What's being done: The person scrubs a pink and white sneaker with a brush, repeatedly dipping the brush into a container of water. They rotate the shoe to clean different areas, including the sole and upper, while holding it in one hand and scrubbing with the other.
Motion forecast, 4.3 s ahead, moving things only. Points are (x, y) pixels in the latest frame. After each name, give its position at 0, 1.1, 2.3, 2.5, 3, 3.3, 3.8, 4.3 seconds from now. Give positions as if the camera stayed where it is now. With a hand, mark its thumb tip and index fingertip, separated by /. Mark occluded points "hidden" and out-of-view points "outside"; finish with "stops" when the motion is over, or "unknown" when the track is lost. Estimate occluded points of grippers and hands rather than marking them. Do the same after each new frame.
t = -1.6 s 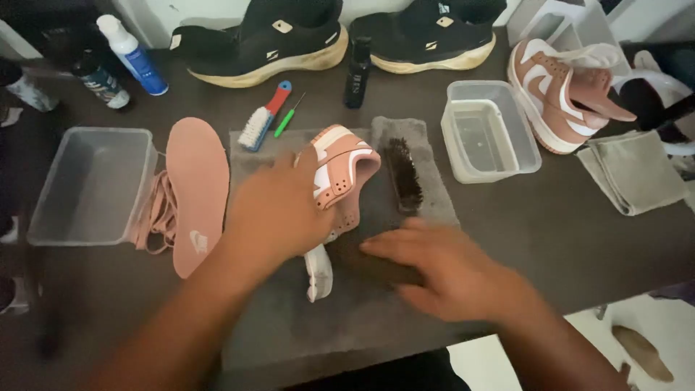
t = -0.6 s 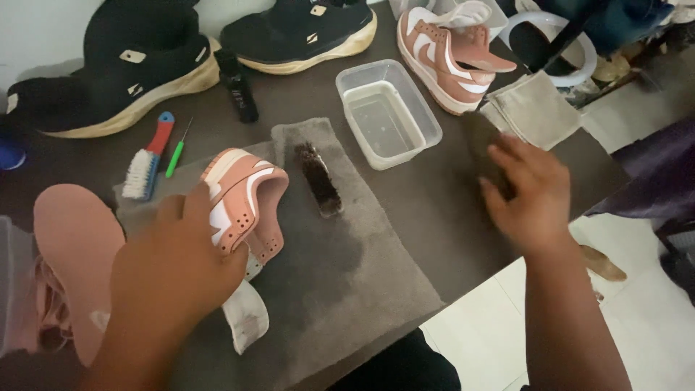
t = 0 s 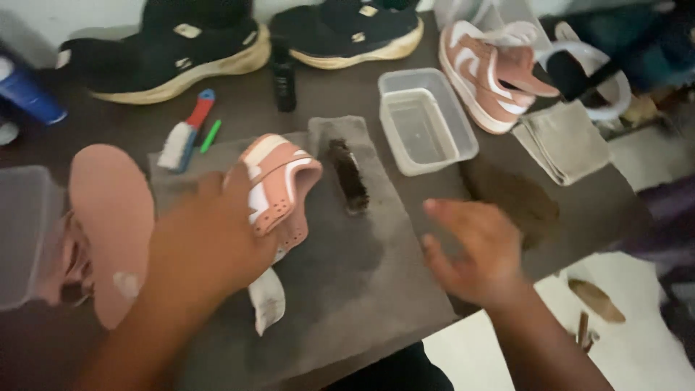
dark-bristled wooden brush: (349, 176) (358, 161) (442, 111) (435, 121) (430, 127) (431, 128) (431, 118) (440, 107)
left hand: (281, 227)/(244, 180) (291, 227)/(241, 168) (286, 228)/(241, 168) (285, 227)/(240, 169) (285, 228)/(241, 169) stops
right hand: (427, 234)/(430, 208) (360, 187)/(371, 158) (451, 130)/(450, 98) (441, 133)/(441, 109) (439, 141)/(436, 117) (439, 140)/(436, 118) (440, 136)/(430, 104) (443, 119)/(476, 47)

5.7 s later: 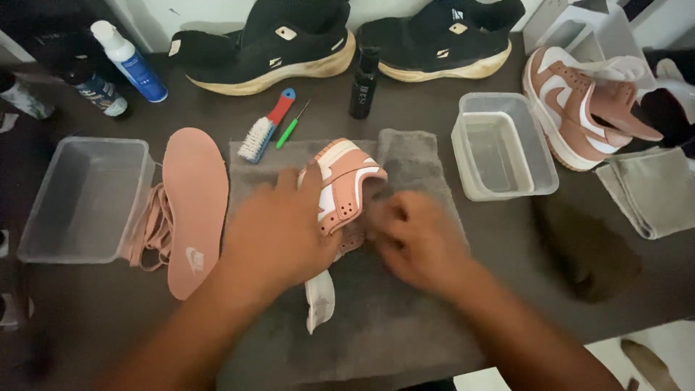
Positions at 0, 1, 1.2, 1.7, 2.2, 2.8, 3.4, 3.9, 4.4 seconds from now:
dark-bristled wooden brush: (380, 215) (386, 206) (373, 230) (391, 201) (382, 217) (385, 194) (383, 207) (390, 190) (386, 192)
left hand: (340, 230)/(317, 167) (354, 233)/(318, 169) (347, 228)/(318, 176) (345, 238)/(319, 170) (355, 235)/(321, 168) (346, 234)/(319, 171) (345, 232)/(320, 169) (346, 233)/(321, 168) (354, 230)/(320, 172)
right hand: (383, 233)/(371, 223) (395, 222)/(373, 215) (393, 243)/(372, 239) (402, 224)/(389, 205) (387, 229)/(389, 238) (388, 209)/(378, 193) (383, 235)/(397, 233) (389, 210)/(376, 188) (383, 232)/(394, 228)

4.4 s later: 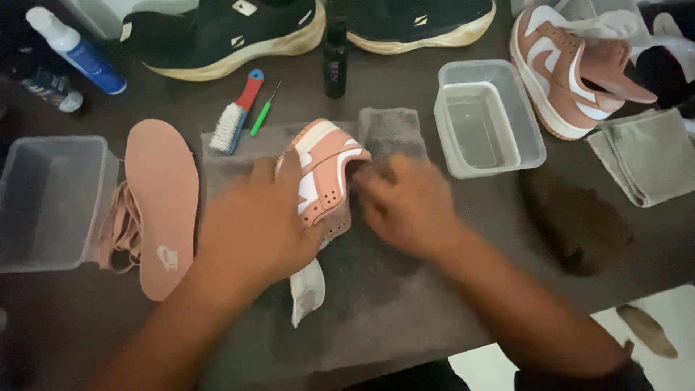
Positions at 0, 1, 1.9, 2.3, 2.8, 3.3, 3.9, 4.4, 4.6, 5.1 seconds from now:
dark-bristled wooden brush: (366, 176) (348, 243) (350, 221) (369, 184) (357, 218) (347, 223) (365, 178) (371, 184) (355, 221) (361, 212)
right hand: (365, 217)/(375, 213) (354, 264)/(340, 255) (354, 233)/(359, 241) (371, 207)/(375, 203) (365, 236)/(386, 239) (346, 240)/(366, 245) (364, 197)/(351, 172) (372, 203)/(361, 183) (362, 241)/(375, 240) (370, 231)/(385, 236)

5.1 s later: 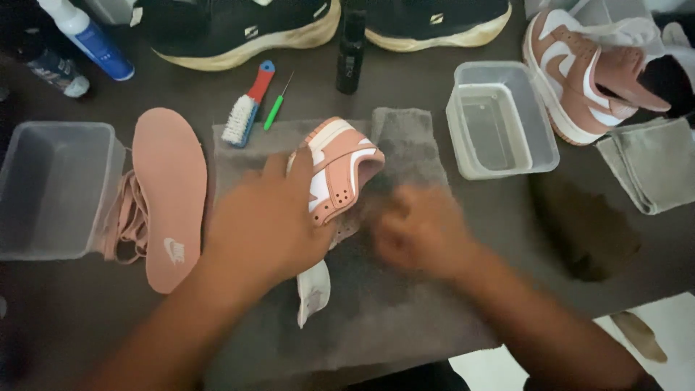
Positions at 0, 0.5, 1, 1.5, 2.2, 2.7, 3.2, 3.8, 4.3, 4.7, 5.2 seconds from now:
dark-bristled wooden brush: (372, 209) (381, 189) (385, 182) (384, 180) (381, 176) (406, 187) (414, 165) (404, 167) (412, 181) stops
dark brown cloth: (585, 226) (585, 226) (585, 226) (585, 226) (585, 226) (585, 226) (585, 226) (585, 226) (585, 226) (559, 221) (378, 198)
left hand: (341, 217)/(307, 151) (333, 222)/(307, 154) (341, 225)/(306, 152) (341, 224)/(308, 153) (343, 222)/(307, 150) (316, 206)/(299, 158) (316, 202)/(295, 159) (316, 203)/(295, 150) (314, 202)/(294, 151) (308, 202)/(293, 154) (315, 203)/(293, 163)
right hand: (381, 228)/(397, 233) (386, 213)/(381, 200) (386, 205)/(381, 183) (387, 204)/(380, 181) (380, 191)/(370, 169) (431, 186)/(424, 189) (441, 160)/(419, 156) (419, 180)/(420, 160) (590, 171)/(625, 151) (562, 235)/(574, 207) (371, 213)/(345, 194)

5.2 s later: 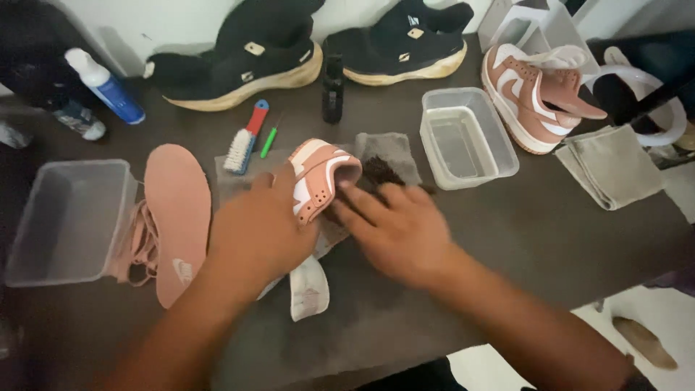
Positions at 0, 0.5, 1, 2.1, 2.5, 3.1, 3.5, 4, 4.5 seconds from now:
dark brown cloth: (364, 206) (352, 189) (351, 188) (352, 179) (357, 206) (365, 181) (353, 216) (393, 266) (526, 234)
left hand: (310, 215)/(289, 183) (320, 224)/(293, 176) (319, 218)/(289, 177) (317, 215)/(285, 178) (326, 218)/(293, 174) (325, 220)/(292, 175) (326, 220)/(295, 176) (320, 217)/(298, 180) (331, 227)/(298, 178)
right hand: (359, 220)/(335, 205) (334, 214)/(342, 198) (348, 226)/(351, 226) (355, 213)/(342, 192) (356, 251)/(349, 239) (363, 221)/(351, 198) (354, 264)/(348, 252) (414, 269)/(390, 246) (558, 213)/(557, 193)

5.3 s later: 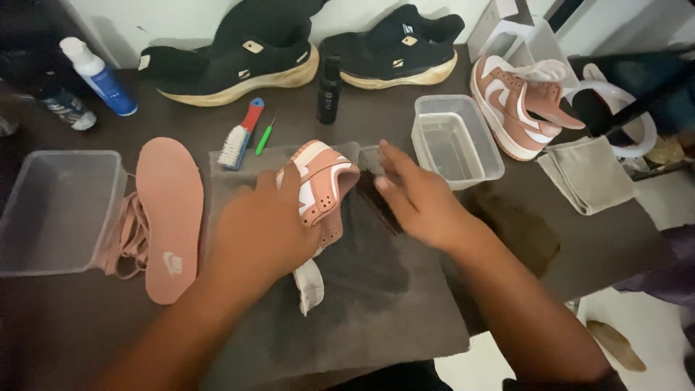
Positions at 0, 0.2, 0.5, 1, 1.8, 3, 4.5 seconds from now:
pink and white sneaker: (315, 199) (314, 198) (312, 198) (309, 197) (295, 198) (308, 179) (315, 137)
dark-bristled wooden brush: (380, 203) (380, 203) (380, 203) (380, 203) (380, 203) (380, 203) (395, 184)
left hand: (321, 215)/(292, 177) (321, 220)/(286, 172) (318, 219)/(283, 172) (316, 212)/(279, 171) (299, 207)/(266, 175) (280, 181)/(236, 97) (304, 156)/(305, 67)
right hand: (382, 183)/(384, 143) (362, 152)/(382, 130) (354, 149)/(392, 129) (348, 143)/(399, 112) (362, 156)/(360, 133) (388, 190)/(378, 169) (388, 205)/(419, 195)

